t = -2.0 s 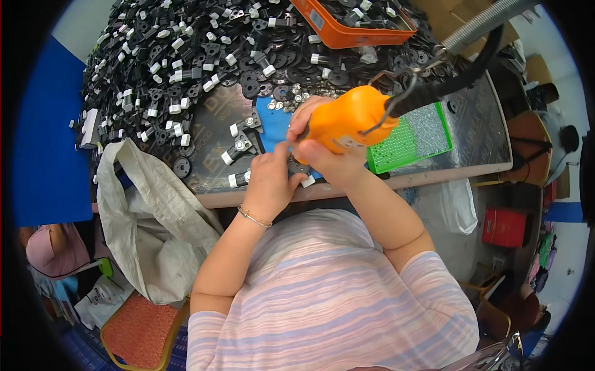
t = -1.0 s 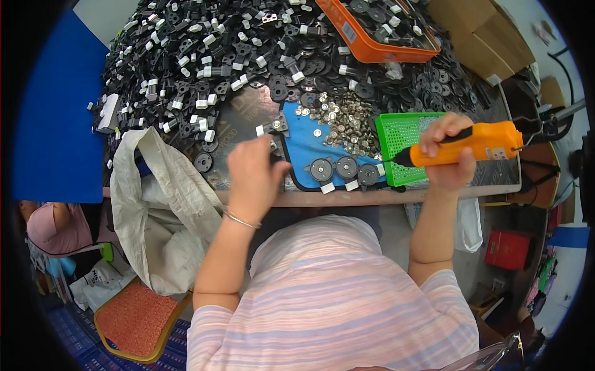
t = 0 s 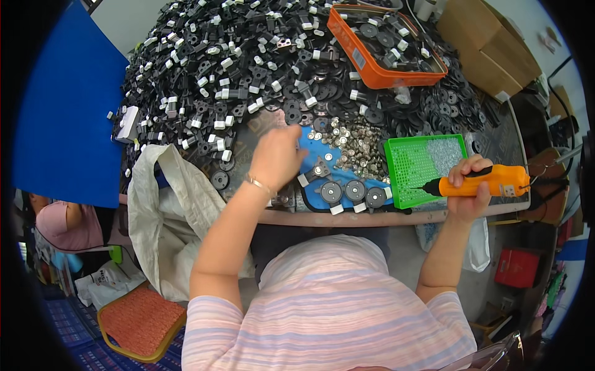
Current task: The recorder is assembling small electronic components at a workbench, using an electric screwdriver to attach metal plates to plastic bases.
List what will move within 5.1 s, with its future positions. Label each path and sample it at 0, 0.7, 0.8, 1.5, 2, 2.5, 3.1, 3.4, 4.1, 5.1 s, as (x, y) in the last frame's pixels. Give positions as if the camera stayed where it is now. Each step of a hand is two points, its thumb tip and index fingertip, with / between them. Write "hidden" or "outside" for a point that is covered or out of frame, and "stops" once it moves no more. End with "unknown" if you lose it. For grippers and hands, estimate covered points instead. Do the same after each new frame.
orange electric screwdriver: (479, 183) (477, 182) (477, 181) (477, 181) (458, 158) (458, 156) (388, 146) (374, 140) (368, 140) (446, 135)
round black plate: (293, 116) (274, 129) (274, 130) (319, 172) (318, 171) (318, 171) (319, 172) (320, 171) (321, 171) (316, 167)
left hand: (303, 154)/(296, 142) (274, 138)/(265, 125) (275, 139)/(266, 126) (314, 183)/(321, 163) (310, 183)/(319, 161) (310, 184)/(319, 161) (316, 183)/(323, 162) (318, 183)/(325, 161) (318, 182)/(324, 163) (311, 179)/(316, 157)

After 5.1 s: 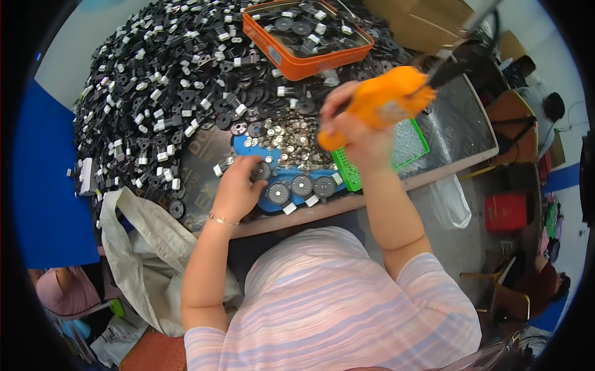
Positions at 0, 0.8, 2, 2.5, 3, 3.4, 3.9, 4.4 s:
orange electric screwdriver: (377, 107) (409, 115) (355, 176) (382, 168) (417, 134) (415, 133) (415, 130) (357, 191)
round black plate: (260, 172) (306, 221) (306, 211) (305, 212) (301, 213) (301, 213) (303, 212) (307, 211)
left hand: (262, 184)/(261, 161) (304, 232)/(312, 208) (310, 225)/(297, 202) stops
right hand: (334, 117)/(334, 102) (385, 109)/(390, 98) (312, 208)/(308, 186) (373, 212)/(344, 184) (396, 133)/(398, 121) (399, 133)/(395, 119) (397, 129)/(399, 117) (319, 227)/(311, 198)

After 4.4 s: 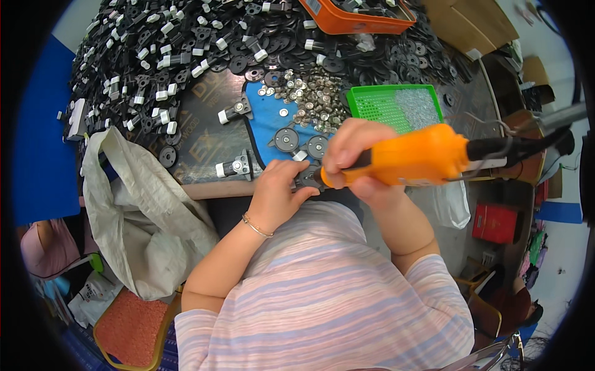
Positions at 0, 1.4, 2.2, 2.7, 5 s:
orange electric screwdriver: (400, 160) (469, 131) (466, 129) (465, 134) (466, 138)
black plastic base with white tip: (235, 110) (236, 111) (281, 172) (275, 172) hidden
round black plate: (311, 178) (312, 121) stops
round black plate: (273, 79) (273, 79) (273, 79) (273, 78) (289, 169)
left hand: (314, 194)/(306, 166) (228, 126)/(226, 101) (265, 181)/(274, 164) (278, 84)/(267, 76) (281, 182)/(287, 157)
right hand: (350, 195)/(340, 160) (470, 129)/(467, 112) (463, 127)/(460, 110) (462, 132)/(459, 115) (462, 137)/(460, 117)

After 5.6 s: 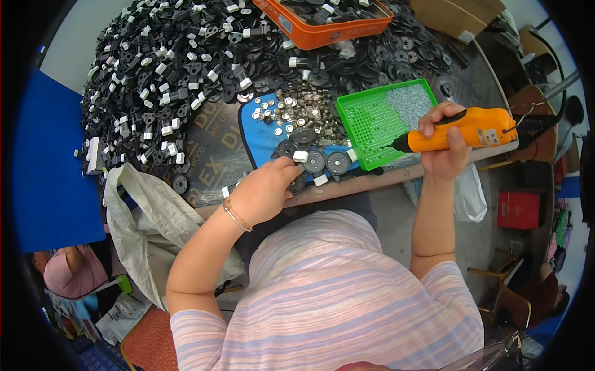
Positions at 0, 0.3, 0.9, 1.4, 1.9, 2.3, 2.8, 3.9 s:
orange electric screwdriver: (457, 131) (455, 131) (449, 131) (440, 127) (438, 125) (373, 154) (335, 152) (426, 127)
right hand: (451, 132)/(448, 110) (452, 132)/(443, 109) (428, 130)/(432, 111) (413, 125)/(420, 108) (414, 122)/(419, 111) (327, 181)/(326, 156) (291, 185)/(290, 160) (396, 128)/(398, 111)

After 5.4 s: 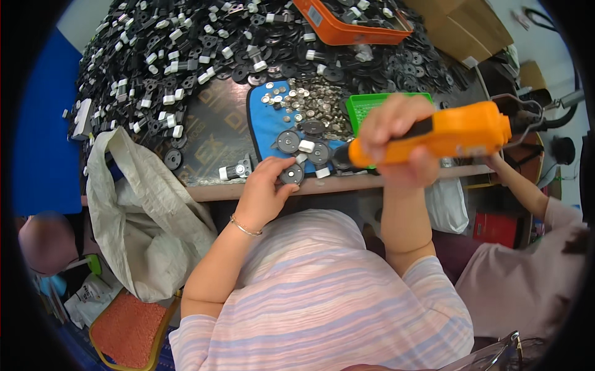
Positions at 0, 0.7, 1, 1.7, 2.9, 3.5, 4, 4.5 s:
orange electric screwdriver: (430, 136) (442, 130) (440, 128) (417, 142) (423, 113) (460, 148) (453, 149) (447, 147)
black plastic base with white tip: (298, 164) (298, 163) (297, 163) (299, 163) (298, 165) (240, 127) stops
round black plate: (291, 173) (290, 174) (289, 174) (292, 173) (294, 179) (249, 123) stops
round black plate: (173, 159) (173, 159) (173, 159) (173, 159) (173, 159) (173, 159) (177, 159) (240, 171)
left hand: (293, 187)/(293, 162) (291, 188)/(290, 162) (291, 188)/(291, 161) (293, 187)/(293, 160) (294, 193)/(295, 165) (236, 170)/(227, 144) (192, 166)/(183, 145) (252, 178)/(239, 156)
right hand: (413, 157)/(396, 125) (426, 125)/(427, 113) (421, 122)/(425, 111) (389, 155)/(376, 130) (423, 128)/(396, 102) (468, 148)/(457, 128) (461, 150)/(451, 131) (457, 146)/(445, 126)

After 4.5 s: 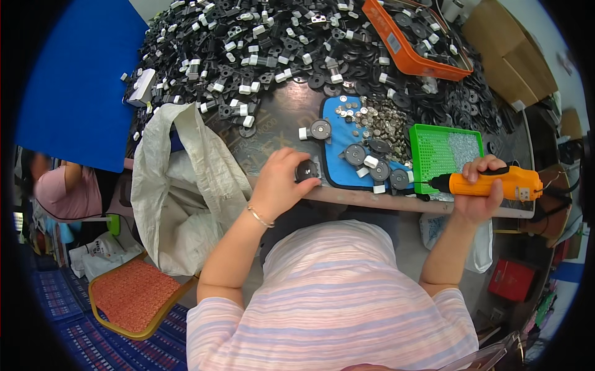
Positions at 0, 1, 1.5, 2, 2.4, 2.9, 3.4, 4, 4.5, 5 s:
orange electric screwdriver: (490, 184) (503, 186) (493, 167) (492, 167) (502, 172) (445, 157) (427, 162) (485, 160) (479, 161) (500, 177)
black plastic base with white tip: (309, 173) (303, 173) (330, 187) (352, 187) stops
round black plate: (306, 172) (309, 171) (335, 185) (356, 187) stops
left hand: (312, 181)/(304, 158) (295, 185)/(294, 159) (315, 197)/(317, 178) (336, 198)/(340, 181) (354, 206)/(349, 176) (360, 205)/(356, 179) (359, 206)/(357, 181) (356, 206)/(350, 180) stops
right hand: (498, 184)/(491, 165) (503, 180)/(503, 167) (480, 158)/(486, 150) (478, 157)/(485, 150) (493, 166)/(493, 154) (410, 166)/(408, 150) (389, 185)/(386, 162) (469, 152)/(472, 144) (461, 155)/(465, 145) (494, 181)/(483, 162)

